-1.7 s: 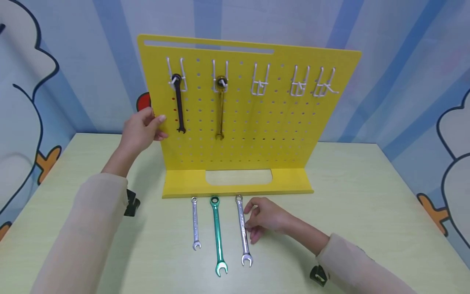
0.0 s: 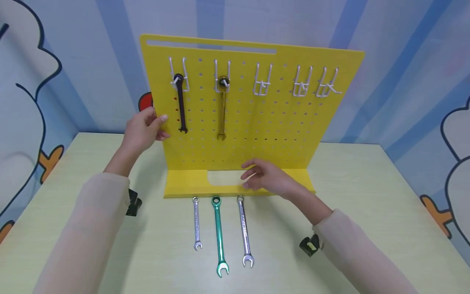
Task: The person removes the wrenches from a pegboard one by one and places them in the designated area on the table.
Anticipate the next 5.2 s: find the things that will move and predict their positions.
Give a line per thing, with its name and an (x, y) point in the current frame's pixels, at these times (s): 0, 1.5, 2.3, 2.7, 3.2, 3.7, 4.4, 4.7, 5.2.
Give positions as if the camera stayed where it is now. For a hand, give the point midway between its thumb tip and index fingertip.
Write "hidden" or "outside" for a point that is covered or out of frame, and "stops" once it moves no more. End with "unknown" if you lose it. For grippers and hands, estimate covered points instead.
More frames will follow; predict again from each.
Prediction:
gold ratchet wrench: (222, 109) (222, 109) (222, 109) (222, 109) (222, 113) (225, 117) (229, 121) (230, 123) (230, 126)
right hand: (241, 174) (237, 127) (231, 118) (229, 117) (226, 117) (226, 119) (230, 121) (231, 123) (231, 126)

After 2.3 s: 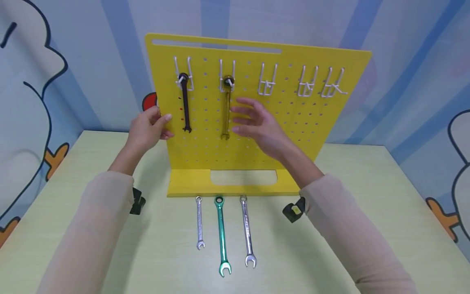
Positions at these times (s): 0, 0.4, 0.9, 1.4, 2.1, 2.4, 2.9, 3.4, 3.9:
gold ratchet wrench: (227, 109) (227, 109) (226, 112) (229, 116) (232, 120) (234, 123) (234, 125) stops

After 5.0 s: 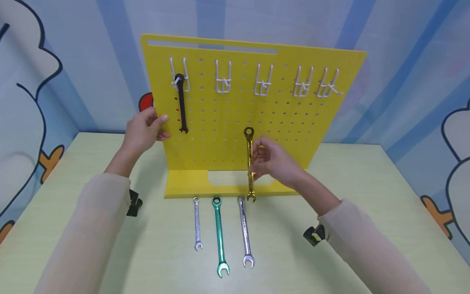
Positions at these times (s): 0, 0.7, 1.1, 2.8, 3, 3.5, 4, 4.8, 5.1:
gold ratchet wrench: (250, 164) (263, 200) (265, 213) (267, 230) stops
right hand: (249, 160) (259, 189) (262, 201) (264, 216) (263, 217) (263, 215) (264, 203) (259, 189) (255, 186)

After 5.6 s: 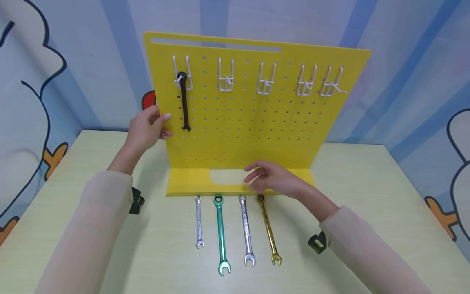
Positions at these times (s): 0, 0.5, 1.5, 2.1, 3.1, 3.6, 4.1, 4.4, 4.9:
purple ratchet wrench: (184, 101) (184, 101) (184, 101) (184, 101) (184, 101) (183, 104) (186, 108) (188, 110) (190, 112)
right hand: (246, 177) (237, 169) (220, 146) (211, 129) (192, 114) (190, 114) (191, 114) stops

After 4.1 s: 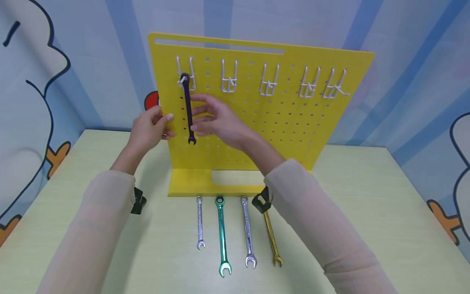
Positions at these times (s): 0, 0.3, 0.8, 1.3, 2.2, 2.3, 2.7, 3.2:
purple ratchet wrench: (189, 109) (190, 111) (193, 112) (193, 117) (194, 118) (196, 121) (207, 129) (223, 144)
right hand: (194, 115) (194, 114) (196, 116) (197, 121) (198, 122) (201, 124) (210, 130) (225, 144)

